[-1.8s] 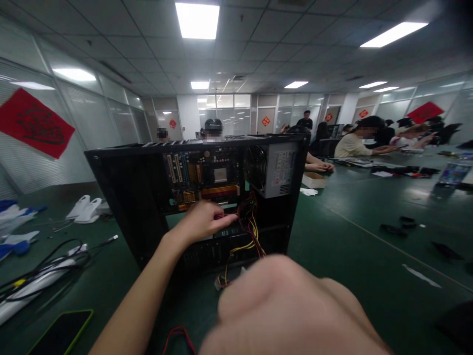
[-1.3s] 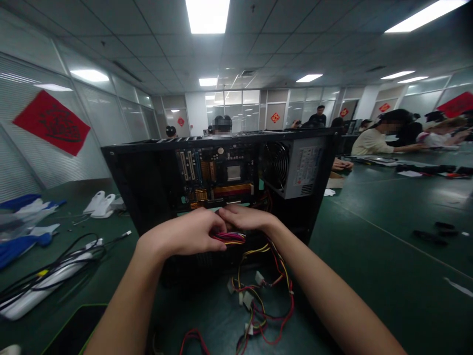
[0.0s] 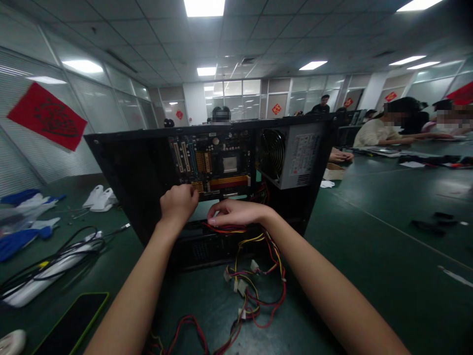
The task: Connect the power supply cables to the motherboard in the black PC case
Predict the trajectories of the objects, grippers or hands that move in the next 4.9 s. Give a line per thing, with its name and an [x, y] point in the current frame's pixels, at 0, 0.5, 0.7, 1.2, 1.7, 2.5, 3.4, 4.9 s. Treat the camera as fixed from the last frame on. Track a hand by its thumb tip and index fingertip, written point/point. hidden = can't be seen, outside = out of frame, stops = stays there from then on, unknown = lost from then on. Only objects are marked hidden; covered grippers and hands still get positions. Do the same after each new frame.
left hand: [195, 191]/[192, 197] [196, 191]/[193, 197] [196, 192]/[193, 197] [202, 190]/[193, 198] [204, 195]/[200, 198] [201, 189]/[200, 185] [195, 192]/[192, 183] [194, 192]/[194, 189]
right hand: [207, 225]/[209, 227] [208, 226]/[208, 228] [208, 226]/[208, 228] [208, 227]/[208, 227] [208, 227]/[208, 227] [208, 227]/[208, 228] [209, 226]/[209, 228] [210, 236]/[207, 228]

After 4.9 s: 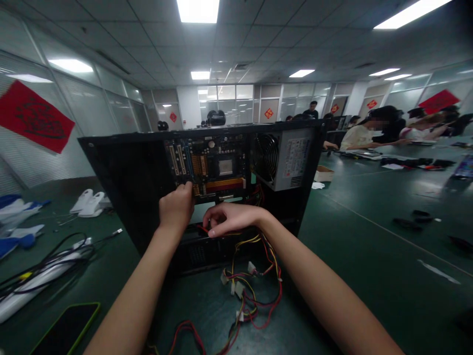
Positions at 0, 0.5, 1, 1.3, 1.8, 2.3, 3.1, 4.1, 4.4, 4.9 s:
multicolored power cable bundle with black connector: [214, 229] [217, 209] [231, 201] [221, 199] [219, 201] [220, 203] stops
left hand: [190, 195]/[190, 192] [204, 193]/[205, 197] [216, 200]/[211, 216] [205, 188]/[205, 191] [206, 189]/[207, 185] [208, 192]/[206, 189] [214, 196]/[215, 198] stops
right hand: [208, 239]/[204, 232] [215, 208]/[208, 199] [224, 182]/[217, 168] [217, 180]/[216, 169] [218, 182]/[212, 176] [216, 186]/[208, 180] [218, 184]/[214, 183] [213, 191]/[209, 184] [208, 194]/[206, 191] [217, 198]/[211, 192]

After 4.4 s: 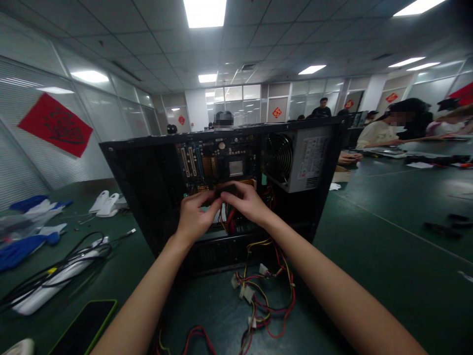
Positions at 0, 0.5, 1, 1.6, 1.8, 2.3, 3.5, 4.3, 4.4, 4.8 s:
left hand: [221, 199]/[220, 203] [222, 197]/[223, 201] [219, 198]/[223, 191] [218, 196]/[221, 192] [220, 198]/[222, 193] [217, 196]/[216, 188] [217, 201]/[224, 194] [218, 204]/[224, 196] [221, 206]/[227, 202] [223, 212]/[223, 214]
right hand: [219, 195]/[216, 192] [228, 199]/[222, 193] [224, 199]/[218, 191] [223, 202]/[217, 191] [222, 204]/[217, 193] [222, 202]/[218, 199] [223, 192]/[226, 200] [227, 202]/[224, 197] [232, 202]/[233, 198] [241, 210]/[241, 208]

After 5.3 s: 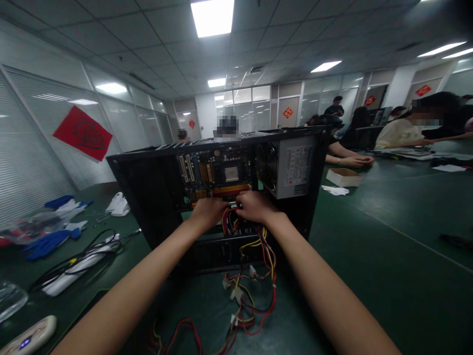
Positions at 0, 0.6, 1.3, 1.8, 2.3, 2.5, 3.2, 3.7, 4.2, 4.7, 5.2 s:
left hand: [227, 209]/[227, 208] [228, 208]/[228, 207] [227, 206]/[226, 205] [225, 208]/[221, 213] [228, 211]/[228, 208] [230, 217]/[231, 210] [233, 223]/[231, 222] [233, 222]/[230, 224] [231, 218]/[230, 218] [234, 223]/[232, 221] [233, 223]/[233, 220]

